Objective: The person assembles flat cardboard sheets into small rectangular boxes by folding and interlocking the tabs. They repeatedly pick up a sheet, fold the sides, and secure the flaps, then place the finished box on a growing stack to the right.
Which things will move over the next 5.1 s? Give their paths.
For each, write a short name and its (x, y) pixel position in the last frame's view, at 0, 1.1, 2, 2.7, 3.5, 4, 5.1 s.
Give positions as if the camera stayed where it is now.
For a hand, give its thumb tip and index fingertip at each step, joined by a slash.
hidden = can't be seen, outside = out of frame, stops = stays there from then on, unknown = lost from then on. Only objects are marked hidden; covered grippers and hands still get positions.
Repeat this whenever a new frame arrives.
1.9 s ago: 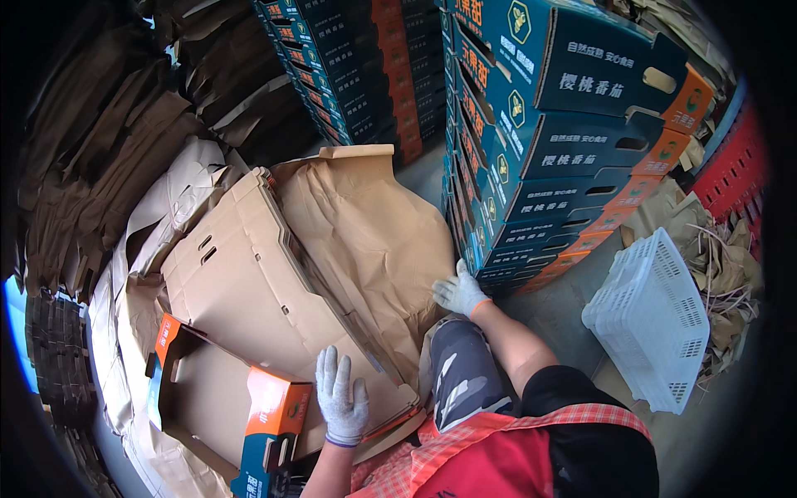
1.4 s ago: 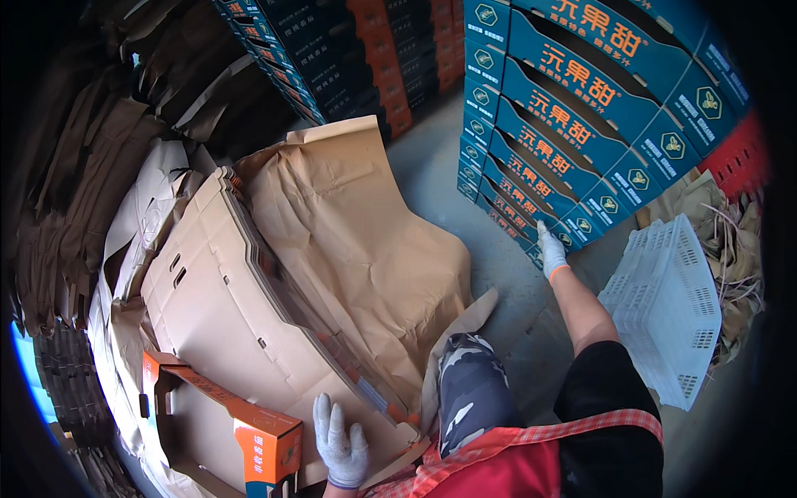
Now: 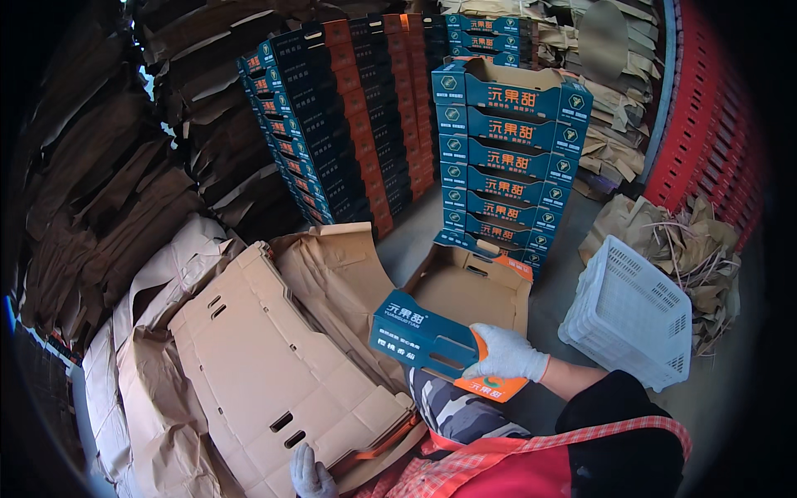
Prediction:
teal and orange cardboard box: (458, 311) (480, 356) stops
cardboard sheet folding into a teal and orange box: (268, 367) (271, 384) (302, 397) (317, 407) (298, 389) (257, 423) (274, 368)
left hand: (318, 465)/(305, 448) (244, 457)/(209, 449) (280, 431)/(255, 428) (319, 488)/(307, 484) (278, 475)/(266, 462) (377, 444)/(392, 433) (352, 418)/(279, 370)
right hand: (463, 377)/(472, 327) (399, 325)/(394, 322) (333, 397)/(316, 366) (389, 417)/(361, 406) (346, 366)/(330, 351) (279, 452)/(226, 415) (313, 331)/(328, 323)

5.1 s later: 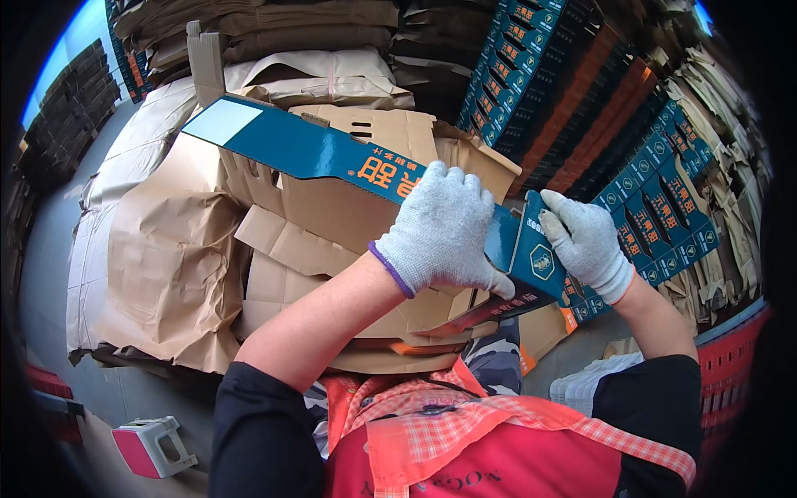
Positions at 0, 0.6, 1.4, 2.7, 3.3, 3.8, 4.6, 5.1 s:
cardboard sheet folding into a teal and orange box: (374, 212) (369, 237) (423, 211) (389, 184) (408, 245) (384, 316) (428, 211) (360, 283)
left hand: (495, 296)/(462, 211) (499, 287)/(477, 177) (472, 345)/(495, 275) (504, 351)/(475, 274) (333, 302)/(332, 288) (334, 460)/(357, 416) (372, 317)/(378, 305) (475, 316)/(437, 235)
right hand: (543, 206)/(542, 210) (463, 185)/(463, 188) (450, 252)/(447, 256) (398, 196)/(402, 177) (468, 312)/(456, 285) (496, 391)/(465, 376) (515, 215)/(492, 173) (459, 170)/(469, 142)

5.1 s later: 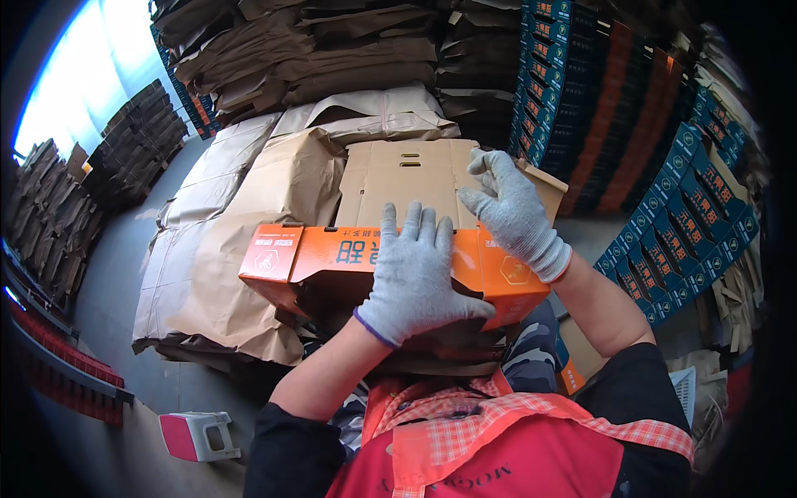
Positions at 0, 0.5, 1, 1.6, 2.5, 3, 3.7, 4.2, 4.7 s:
cardboard sheet folding into a teal and orange box: (392, 280) (398, 272) (423, 259) (506, 220) (428, 206) (526, 229) (597, 326) (598, 307) (598, 307)
flat die-cut cardboard sheet: (405, 187) (405, 187) (405, 187) (405, 187) (405, 187) (405, 187) (405, 187) (419, 224) (391, 232)
left hand: (492, 312)/(455, 241) (493, 294)/(451, 234) (376, 307)/(373, 260) (538, 314)/(546, 242) (433, 334)/(405, 289) (347, 303)/(335, 281) (376, 302)/(368, 269) (316, 265)/(295, 265) (348, 263)/(321, 268)
right hand: (468, 186)/(477, 161) (473, 210)/(487, 215) (445, 224)/(435, 176) (559, 201)/(549, 196) (401, 285)/(389, 244) (492, 314)/(499, 266) (555, 367)/(571, 346) (514, 267)/(518, 255) (479, 260)/(503, 236)

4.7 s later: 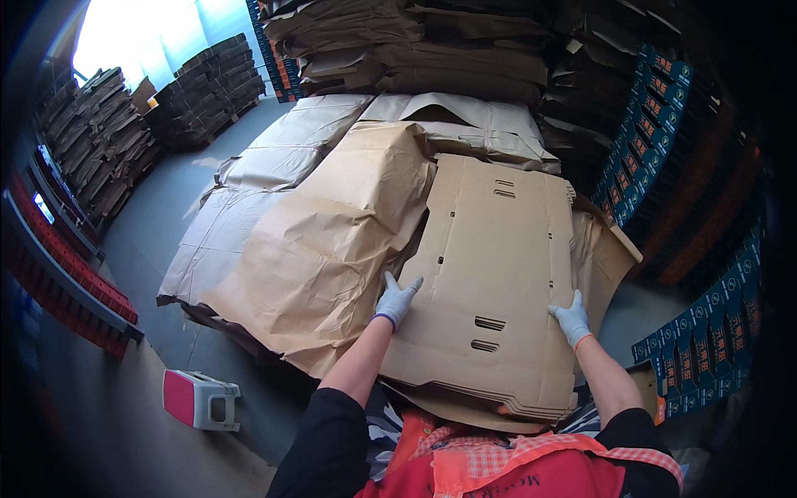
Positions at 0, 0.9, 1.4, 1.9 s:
flat die-cut cardboard sheet: (492, 274) (487, 290) (482, 281) (489, 279)
left hand: (422, 282)/(388, 276) (490, 326)/(466, 295) (397, 315)/(423, 312) (404, 311)/(427, 305)
right hand: (549, 312)/(577, 292) (511, 339)/(527, 310) (562, 352)/(549, 346) (550, 340)/(554, 326)

